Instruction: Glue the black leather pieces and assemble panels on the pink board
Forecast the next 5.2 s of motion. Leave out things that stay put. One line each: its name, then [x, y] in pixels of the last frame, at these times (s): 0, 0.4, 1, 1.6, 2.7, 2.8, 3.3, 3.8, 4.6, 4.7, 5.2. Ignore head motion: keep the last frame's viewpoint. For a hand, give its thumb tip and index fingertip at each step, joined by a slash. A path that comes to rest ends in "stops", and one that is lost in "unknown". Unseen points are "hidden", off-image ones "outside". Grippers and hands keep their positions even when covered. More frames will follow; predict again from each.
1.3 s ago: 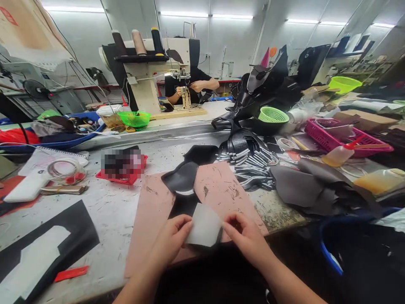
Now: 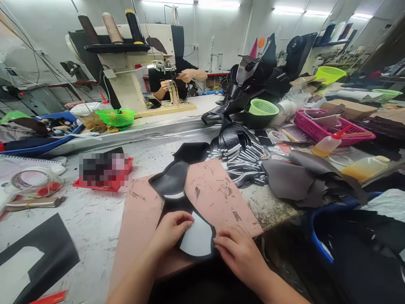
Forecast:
white fabric patch: hidden hidden hidden hidden hidden hidden hidden hidden outside outside [0, 278]
black leather two-part panel: [175, 199] [175, 199] [175, 199] [175, 199] [175, 199] [175, 199] [180, 210] [176, 210] stops
left hand: [192, 221]/[195, 223] [192, 220]/[193, 221] [193, 221]/[196, 222] [193, 220]/[196, 221] [194, 237]/[198, 226] [192, 245]/[200, 226] [176, 250]/[180, 227] outside outside outside outside
right hand: [221, 242]/[213, 242] [221, 241]/[214, 242] [221, 241]/[215, 242] [221, 241]/[216, 241] [208, 241]/[205, 240] [208, 245]/[204, 238] [197, 263]/[190, 268] [135, 302]/outside [23, 299]/[21, 303] [28, 274]/[28, 280] [26, 265]/[28, 268]

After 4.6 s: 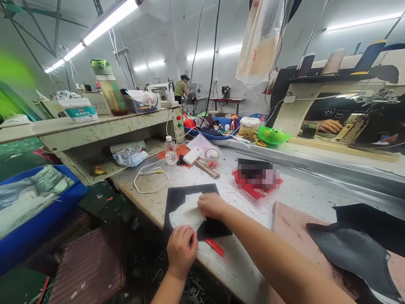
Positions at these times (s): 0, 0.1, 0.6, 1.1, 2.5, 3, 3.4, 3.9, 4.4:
white fabric patch: [193, 203] [195, 194] [219, 193] [222, 230] [247, 271] outside hidden hidden hidden
black leather two-part panel: [354, 262] [354, 262] [354, 262] [354, 262] [354, 262] [354, 262] [354, 262] outside outside
white fabric patch: hidden hidden hidden hidden [208, 245] [199, 205] [202, 198] [201, 192] [201, 192]
left hand: [192, 232]/[196, 236] [192, 231]/[195, 236] [199, 213]/[201, 214] [215, 210]/[216, 213] [196, 270]/[198, 280] [208, 232]/[206, 238] [235, 215]/[228, 198] outside/[399, 282] outside
right hand: [202, 207]/[201, 209] [206, 196]/[204, 199] [230, 196]/[228, 199] [225, 223]/[227, 222] [251, 267]/[261, 263] unknown

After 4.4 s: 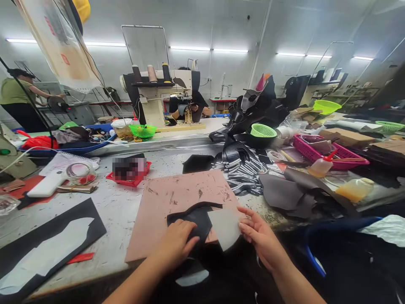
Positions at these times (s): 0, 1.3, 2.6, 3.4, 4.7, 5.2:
white fabric patch: [192, 277] [190, 262] hidden hidden hidden [207, 203]
white fabric patch: [226, 226] [204, 218] [204, 220] [200, 219] hidden [185, 166]
black leather two-part panel: [196, 236] [193, 231] [193, 231] [193, 231] hidden [189, 183]
left hand: [195, 239]/[196, 230] [194, 214]/[194, 214] [194, 217]/[195, 219] [194, 230]/[199, 225] unknown
right hand: [239, 222]/[237, 212] [211, 207]/[210, 206] [213, 209]/[204, 205] [209, 214]/[202, 212] [260, 231]/[251, 228] [235, 185]/[232, 186]

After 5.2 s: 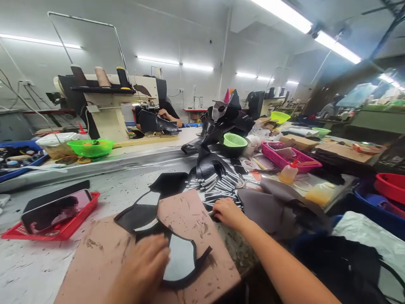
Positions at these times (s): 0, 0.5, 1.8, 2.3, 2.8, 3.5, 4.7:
white fabric patch: [179, 258] hidden [192, 280] stops
white fabric patch: [149, 199] hidden [152, 211] stops
black leather two-part panel: [152, 230] hidden [156, 256] stops
narrow black leather strip: hidden [214, 215] outside outside outside outside outside
right hand: [215, 213]/[212, 215] [218, 213]/[215, 213] outside outside outside outside outside

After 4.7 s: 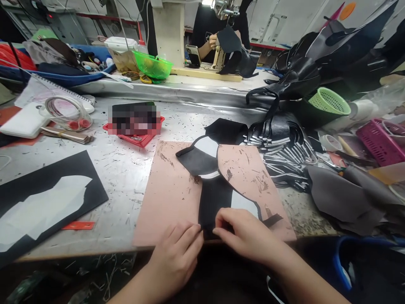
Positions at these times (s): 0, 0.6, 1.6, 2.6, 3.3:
narrow black leather strip: [210, 232] [210, 230] [228, 226] [245, 230] [254, 227]
left hand: [193, 245]/[205, 236] [202, 258]/[210, 249] [216, 246]/[217, 244] [230, 242]/[238, 227] [235, 243]/[244, 232]
right hand: [217, 230]/[221, 234] [215, 223]/[215, 227] [237, 222]/[239, 230] [256, 228]/[258, 236] [277, 219]/[278, 224]

